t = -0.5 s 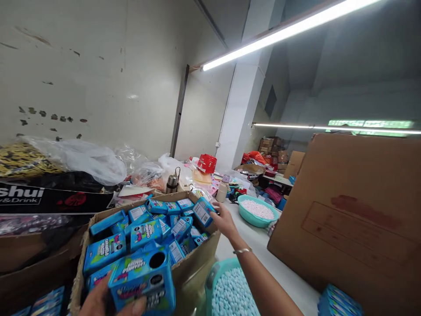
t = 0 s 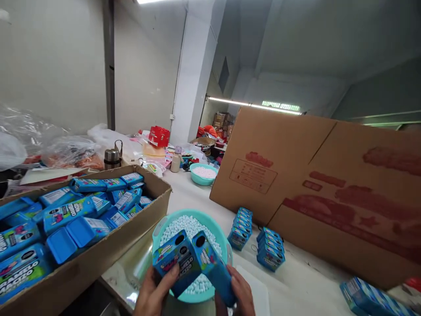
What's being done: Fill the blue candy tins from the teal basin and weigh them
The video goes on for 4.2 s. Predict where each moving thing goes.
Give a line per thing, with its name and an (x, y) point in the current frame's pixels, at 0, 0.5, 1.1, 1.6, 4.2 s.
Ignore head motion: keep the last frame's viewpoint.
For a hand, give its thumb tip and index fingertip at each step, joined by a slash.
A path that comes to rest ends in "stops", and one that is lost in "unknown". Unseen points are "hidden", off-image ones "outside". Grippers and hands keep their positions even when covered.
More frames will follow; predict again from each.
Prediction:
blue candy tin: (176, 262) (166, 261) (182, 243) (190, 241) (190, 237)
left hand: (174, 262)/(172, 250) (168, 252)/(165, 248) (177, 255)/(186, 243) (191, 251)/(192, 231) (190, 246)/(191, 224)
right hand: (217, 289)/(229, 277) (179, 294)/(177, 281) (188, 229)/(191, 233) (203, 220)/(202, 224) (199, 219)/(197, 222)

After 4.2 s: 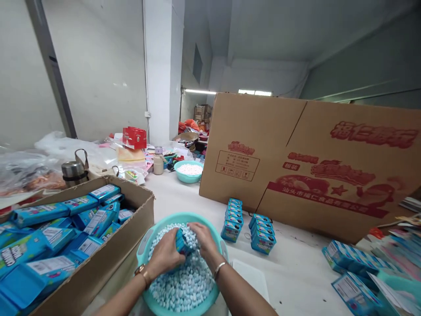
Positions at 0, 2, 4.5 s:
blue candy tin: hidden (186, 228) (180, 235)
left hand: (182, 253)/(181, 229) (186, 243)/(184, 227) (179, 256)/(180, 230)
right hand: (189, 222)/(187, 225) (188, 215)/(183, 218) (192, 218)/(186, 221)

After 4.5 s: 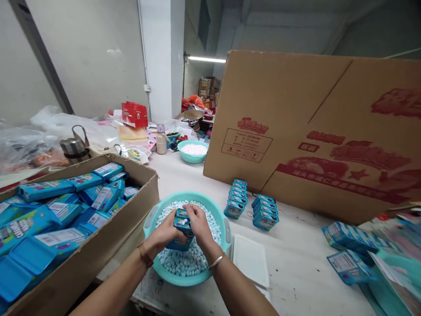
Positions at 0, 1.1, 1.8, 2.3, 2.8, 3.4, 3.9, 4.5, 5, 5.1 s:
blue candy tin: (184, 216) (255, 245) (258, 251) (258, 251) (261, 251) (265, 250) (267, 250) (264, 246) stops
blue candy tin: (181, 230) (264, 260) (202, 301) (206, 299) (214, 287) stops
handful of pale blue candies: hidden hidden hidden (196, 224) (268, 235) (292, 241) (292, 242) (324, 268) hidden hidden
left hand: (182, 237)/(183, 212) (266, 271)/(252, 236) (209, 306)/(200, 294) (215, 305)/(208, 297) unknown
right hand: (195, 201)/(189, 203) (274, 240)/(269, 240) (174, 255)/(178, 243) (190, 220)/(188, 224) (268, 222)/(269, 227) (301, 232)/(295, 237) (300, 230)/(295, 236) (333, 254)/(330, 258) (288, 240)/(281, 241) (278, 242)/(272, 241)

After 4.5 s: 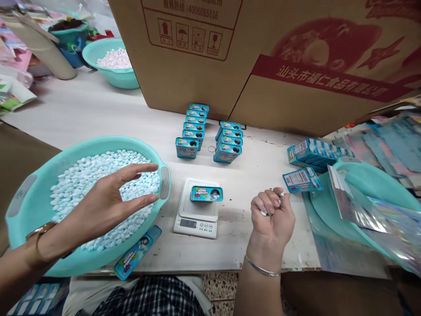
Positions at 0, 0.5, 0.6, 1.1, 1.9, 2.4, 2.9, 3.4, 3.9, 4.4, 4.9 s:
blue candy tin: (206, 195) (206, 195) (206, 195) (206, 195) (206, 195) (209, 194) (229, 160) (225, 162) stops
blue candy tin: (137, 252) (137, 252) (137, 252) (137, 252) (137, 252) (137, 252) (137, 252) (137, 252) (135, 257) outside outside
handful of pale blue candies: (271, 205) hidden hidden hidden (264, 217) (256, 214) hidden hidden hidden hidden hidden
left hand: (160, 198)/(158, 168) (189, 204)/(194, 177) (193, 205)/(198, 178) (191, 206)/(195, 179) (180, 200)/(182, 171) (203, 202)/(212, 186) (229, 165)/(239, 148) (82, 291)/(68, 249) (134, 278)/(137, 263) outside unknown
right hand: (288, 188)/(282, 194) (232, 187)/(225, 188) (219, 192)/(214, 189) (211, 194)/(209, 174) (276, 197)/(268, 204) (267, 194)/(260, 196) (279, 207)/(270, 209) (197, 188)/(198, 194) (86, 213)/(95, 198) (98, 208)/(103, 198) (101, 178)/(95, 186)

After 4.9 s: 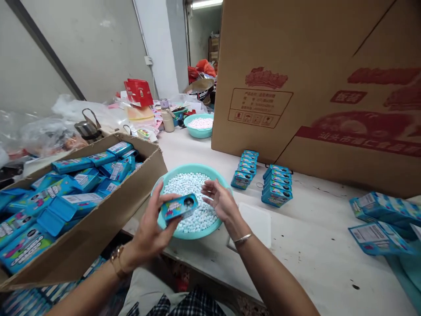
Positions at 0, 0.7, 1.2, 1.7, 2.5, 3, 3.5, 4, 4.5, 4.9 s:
blue candy tin: (180, 207) (205, 195) (264, 203) (262, 213) stops
handful of pale blue candies: hidden (206, 198) (294, 212) (322, 245) hidden hidden (334, 253) (324, 247) hidden hidden
left hand: (178, 216)/(163, 182) (195, 191)/(222, 173) (259, 206)/(280, 181) (259, 206)/(260, 173) (239, 209)/(242, 189) (253, 214)/(260, 195) (240, 204)/(245, 187) (250, 213)/(258, 195) (257, 215)/(263, 197) (256, 215)/(263, 197)
right hand: (215, 179)/(205, 184) (207, 186)/(208, 188) (300, 207)/(303, 202) (326, 233)/(321, 231) (308, 220)/(296, 219) (267, 209)/(267, 200) (334, 240)/(330, 235) (324, 228)/(314, 226) (282, 203)/(275, 197) (279, 206)/(283, 198)

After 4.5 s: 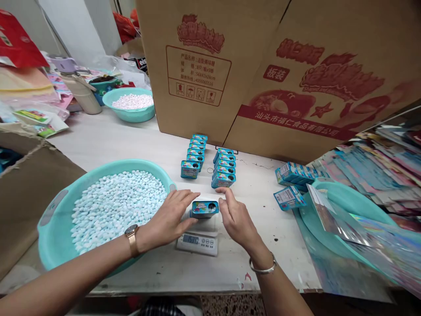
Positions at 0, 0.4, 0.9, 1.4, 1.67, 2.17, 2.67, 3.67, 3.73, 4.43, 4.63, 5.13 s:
blue candy tin: (204, 209) (204, 209) (215, 204) (229, 188) (219, 178) stops
blue candy tin: hidden hidden hidden hidden hidden hidden hidden hidden outside (75, 234) (98, 286) (117, 276)
left hand: (195, 218)/(202, 195) (195, 218)/(203, 194) (215, 207)/(222, 198) (229, 192)/(237, 183) (210, 202)/(219, 182) unknown
right hand: (220, 198)/(215, 191) (218, 201)/(223, 190) (262, 231)/(256, 234) (229, 205)/(226, 211) (222, 193)/(220, 200) (219, 178)/(218, 184) (149, 191)/(152, 197) unknown

